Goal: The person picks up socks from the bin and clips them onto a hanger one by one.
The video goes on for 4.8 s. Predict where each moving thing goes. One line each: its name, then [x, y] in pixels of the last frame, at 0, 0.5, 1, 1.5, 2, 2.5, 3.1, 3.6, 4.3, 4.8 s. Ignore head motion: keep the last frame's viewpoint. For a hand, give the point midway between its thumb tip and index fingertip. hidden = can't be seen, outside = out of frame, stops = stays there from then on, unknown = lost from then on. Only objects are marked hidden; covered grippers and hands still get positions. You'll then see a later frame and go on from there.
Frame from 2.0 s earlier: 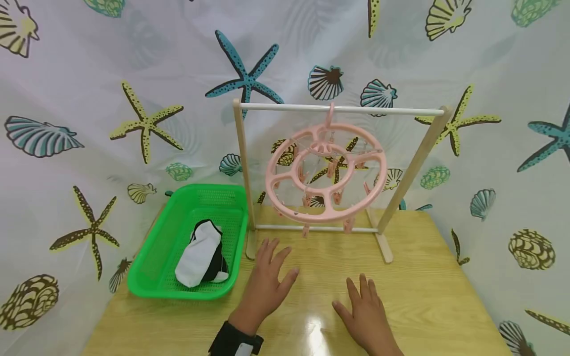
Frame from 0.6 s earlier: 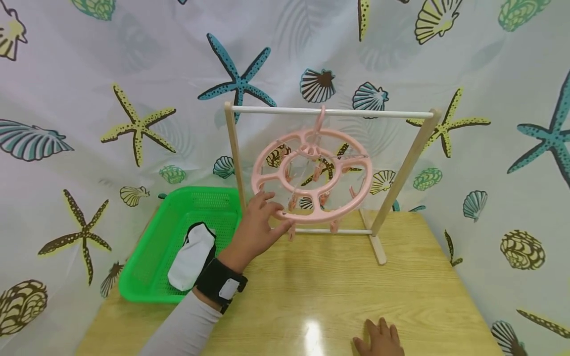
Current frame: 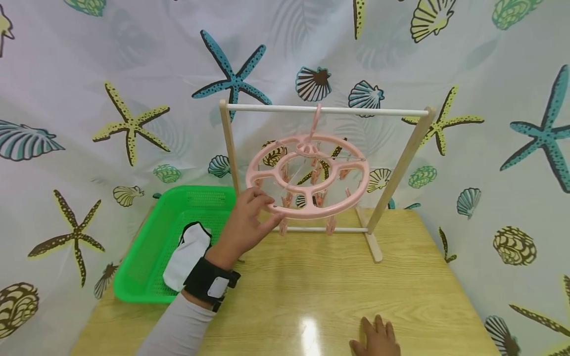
pink round clip hanger: [305, 171] [306, 173] [305, 175] [308, 177] [308, 177] [307, 177] [307, 176] [305, 176] [325, 175] [309, 175]
left hand: [281, 210] [277, 207] [273, 206] [270, 206] [269, 206] [268, 206] [268, 207] [266, 206] [223, 206] [199, 228]

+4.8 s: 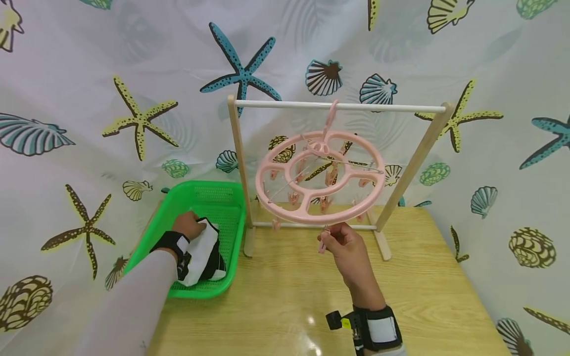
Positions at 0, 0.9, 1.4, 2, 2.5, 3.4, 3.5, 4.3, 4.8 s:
white sock: [199, 253] [203, 247] [213, 234] [237, 222] [261, 239] [314, 266] [315, 266] [317, 260] [312, 265]
left hand: [207, 224] [207, 219] [216, 205] [236, 207] [262, 231] [310, 253] [313, 252] [317, 246] [311, 240]

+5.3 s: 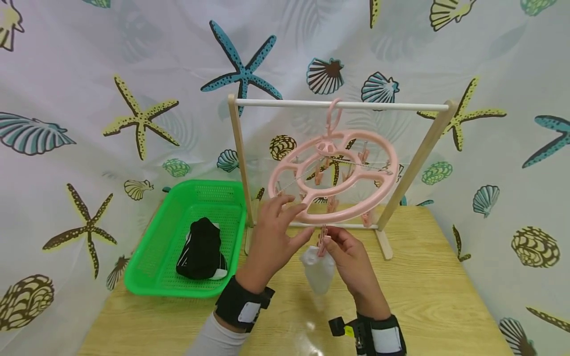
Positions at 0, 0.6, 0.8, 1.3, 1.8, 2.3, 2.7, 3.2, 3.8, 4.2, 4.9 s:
pink round clip hanger: [329, 173] [327, 172] [326, 172] [322, 172] [318, 171] [318, 173] [316, 174] [315, 173] [319, 176] [314, 173] [314, 173]
white sock: [319, 271] [320, 270] [310, 270] [289, 248] stops
left hand: [310, 217] [312, 217] [310, 217] [308, 214] [302, 212] [297, 212] [292, 210] [288, 212] [283, 212] stops
right hand: [322, 231] [321, 232] [320, 231] [326, 232] [339, 234] [360, 234] [356, 224] [345, 215] [336, 220] [330, 227] [328, 229]

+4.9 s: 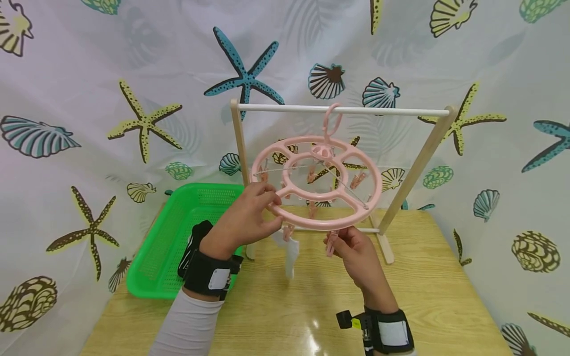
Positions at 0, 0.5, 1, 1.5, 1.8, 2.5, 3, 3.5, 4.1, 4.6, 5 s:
black sock: [196, 242] [196, 242] [196, 242] [196, 242] [196, 242] [206, 254] [209, 248] [218, 243] [229, 238] [246, 223] [272, 241]
left hand: [282, 211] [282, 212] [276, 204] [241, 188] [221, 208] [212, 226] [215, 221] [226, 216] [235, 219] [248, 224] [275, 236]

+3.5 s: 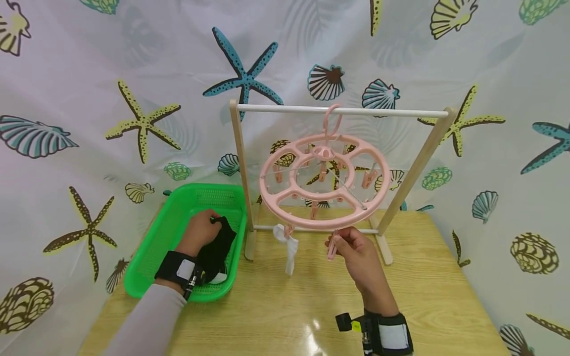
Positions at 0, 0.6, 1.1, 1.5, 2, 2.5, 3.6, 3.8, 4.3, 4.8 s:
black sock: [216, 248] [224, 248] [242, 238] [270, 250] [300, 276] [318, 275] [323, 272] stops
left hand: [225, 217] [234, 220] [247, 225] [274, 237] [303, 255] [320, 252] [320, 250] [320, 248] stops

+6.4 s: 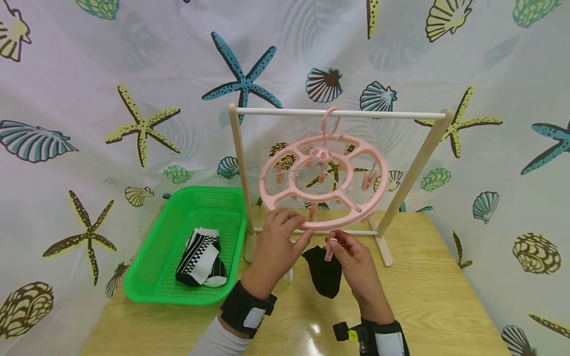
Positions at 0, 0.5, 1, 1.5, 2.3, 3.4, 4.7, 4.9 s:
black sock: [324, 272] [313, 255] stops
left hand: [310, 224] [308, 221] [302, 219] [297, 218] [294, 217] [291, 215] [291, 216] [287, 212]
right hand: [329, 232] [333, 234] [353, 242] [366, 234] [350, 220] [351, 225] [348, 232] [349, 233]

